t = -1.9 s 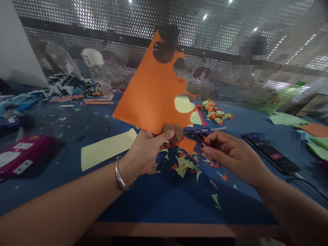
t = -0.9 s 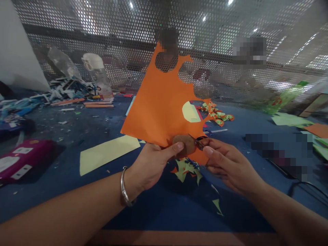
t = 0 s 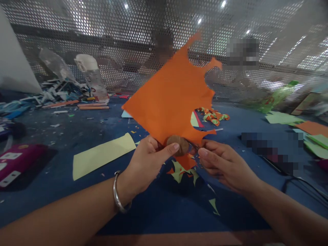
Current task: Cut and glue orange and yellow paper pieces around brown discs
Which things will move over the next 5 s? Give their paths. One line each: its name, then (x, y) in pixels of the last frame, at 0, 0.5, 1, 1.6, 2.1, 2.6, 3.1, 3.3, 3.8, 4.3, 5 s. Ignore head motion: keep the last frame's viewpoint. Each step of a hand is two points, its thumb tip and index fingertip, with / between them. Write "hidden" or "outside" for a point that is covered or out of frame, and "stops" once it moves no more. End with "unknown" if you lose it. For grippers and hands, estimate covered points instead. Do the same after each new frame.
orange paper sheet with cutouts: (169, 99) (180, 97) (194, 98) (178, 125) (180, 127) (180, 130) (184, 128) (185, 130) (192, 123) (190, 136) (187, 131)
large brown disc: (177, 146) (179, 146) (180, 147) (173, 142) (175, 143) (183, 150) (180, 149) (179, 148) (177, 146) (178, 147) (175, 142)
left hand: (183, 143)/(180, 149) (185, 144)/(183, 144) (185, 145)/(174, 127) (179, 140)/(169, 127) (182, 142)/(170, 127) (188, 149)/(177, 131) (186, 148)/(182, 141) (185, 146)/(180, 142) (184, 145)/(180, 142) (187, 147)/(183, 144) (182, 142)/(178, 136)
right hand: (199, 149)/(200, 157) (199, 149)/(208, 160) (199, 148)/(212, 164) (198, 148)/(196, 158) (200, 149)/(199, 159) (200, 150)/(199, 161) (199, 151)/(198, 160) (199, 151)/(199, 161) (200, 150)/(198, 159) (202, 150)/(199, 160) (205, 150)/(200, 160)

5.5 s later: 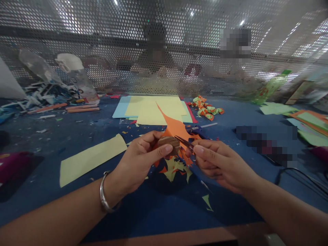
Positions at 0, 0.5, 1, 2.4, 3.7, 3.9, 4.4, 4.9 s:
orange paper sheet with cutouts: (177, 129) (174, 131) (177, 130) (185, 127) (187, 130) (187, 131) (184, 138) (181, 165)
large brown disc: (168, 146) (165, 143) (169, 147) (169, 152) (171, 157) (171, 158) (169, 162) (166, 165)
dark thread snips: (187, 143) (187, 145) (189, 146) (188, 149) (187, 153) (187, 154) (186, 157) (185, 153)
left hand: (174, 146)/(169, 141) (171, 142)/(162, 135) (175, 147)/(167, 143) (177, 153)/(171, 150) (179, 161)/(178, 157) (179, 162)/(179, 158) (178, 167)/(178, 165) (174, 170)/(172, 167)
right hand: (195, 148)/(196, 159) (196, 147)/(191, 159) (195, 148)/(191, 161) (190, 152)/(190, 162) (188, 158)/(188, 166) (189, 159)/(190, 167) (187, 162)/(186, 167) (187, 160)/(187, 164)

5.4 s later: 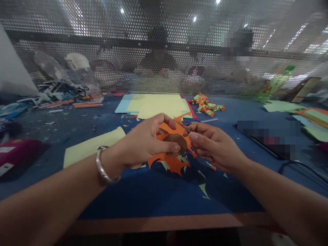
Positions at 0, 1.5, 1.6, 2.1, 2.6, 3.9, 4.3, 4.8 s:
large brown disc: (175, 144) (174, 137) (174, 136) (174, 136) (174, 136) (170, 133) (170, 133) (169, 130)
dark thread snips: (186, 128) (186, 135) (187, 136) (189, 135) (190, 137) (188, 132) stops
left hand: (183, 148)/(178, 130) (179, 135)/(180, 138) (179, 135)/(180, 138) (181, 135)/(181, 137) (182, 135)/(181, 137) (179, 133)/(178, 133) (179, 134)/(178, 135) (179, 134)/(175, 135)
right hand: (186, 133)/(186, 136) (188, 141)/(189, 150) (189, 141)/(190, 150) (191, 139)/(194, 149) (190, 140)/(194, 150) (191, 137)/(195, 149) stops

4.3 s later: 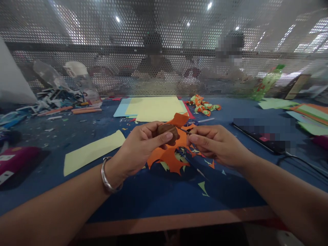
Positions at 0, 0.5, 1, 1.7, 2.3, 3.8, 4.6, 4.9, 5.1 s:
large brown disc: (168, 133) (167, 131) (166, 132) (168, 133) (168, 134) (170, 140) (170, 140) (168, 146) (163, 160)
dark thread snips: (186, 133) (187, 132) (187, 132) (186, 133) (185, 133) (183, 136) (183, 134) (187, 126) (187, 127)
left hand: (177, 134)/(176, 136) (176, 134)/(173, 135) (175, 133)/(174, 131) (178, 135)/(176, 136) (178, 136)/(176, 136) (179, 145)/(183, 142) (179, 144)/(180, 144) (175, 149)/(173, 153) (170, 159)/(161, 168)
right hand: (189, 136)/(193, 147) (189, 136)/(192, 147) (189, 135)/(193, 146) (187, 136)/(192, 147) (187, 137)/(193, 147) (184, 141)/(187, 150) (185, 140)/(189, 150) (189, 133)/(191, 141) (188, 133)/(189, 139)

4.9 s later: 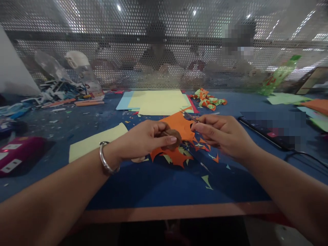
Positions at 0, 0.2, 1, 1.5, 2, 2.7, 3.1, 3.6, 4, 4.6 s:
orange paper sheet with cutouts: (173, 131) (173, 131) (168, 126) (162, 90) (168, 115) (174, 123) (167, 116) (171, 121) (170, 121) (181, 102)
large brown disc: (172, 139) (167, 153) (163, 156) stops
dark thread snips: (192, 118) (192, 120) (193, 116) (203, 106) (209, 108) (214, 107) (217, 106) (208, 111) (203, 114) (217, 106)
left hand: (179, 142)/(177, 146) (173, 152)/(164, 161) (155, 113)/(155, 112) (137, 90)/(135, 87) (151, 104)/(150, 101) (160, 110)/(167, 109) (156, 119)/(156, 106) (156, 122)/(159, 108) (159, 120)/(159, 107) (137, 160)/(138, 154)
right hand: (193, 126)/(196, 134) (193, 126)/(193, 132) (192, 122)/(195, 129) (197, 118)/(205, 121) (199, 116)/(208, 119) (201, 116)/(211, 115) (202, 113)/(212, 116) unknown

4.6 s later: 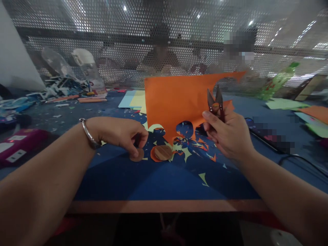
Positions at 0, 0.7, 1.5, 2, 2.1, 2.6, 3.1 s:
orange paper sheet with cutouts: (182, 101) (194, 95) (175, 99) (173, 99) (174, 102) (173, 102) (173, 105)
dark thread snips: (216, 107) (221, 103) (204, 114) (192, 121) (191, 122) (190, 126) (188, 127)
small brown disc: (137, 154) (171, 115) (162, 111) (176, 122) (176, 123) (176, 128) (176, 129)
left hand: (138, 155)/(138, 150) (172, 117)/(164, 116) (167, 113)/(147, 91) (183, 125)/(176, 116) (184, 125)/(180, 121) (170, 111)/(170, 119) (176, 125)/(177, 123)
right hand: (202, 111)/(209, 121) (206, 108)/(214, 113) unknown

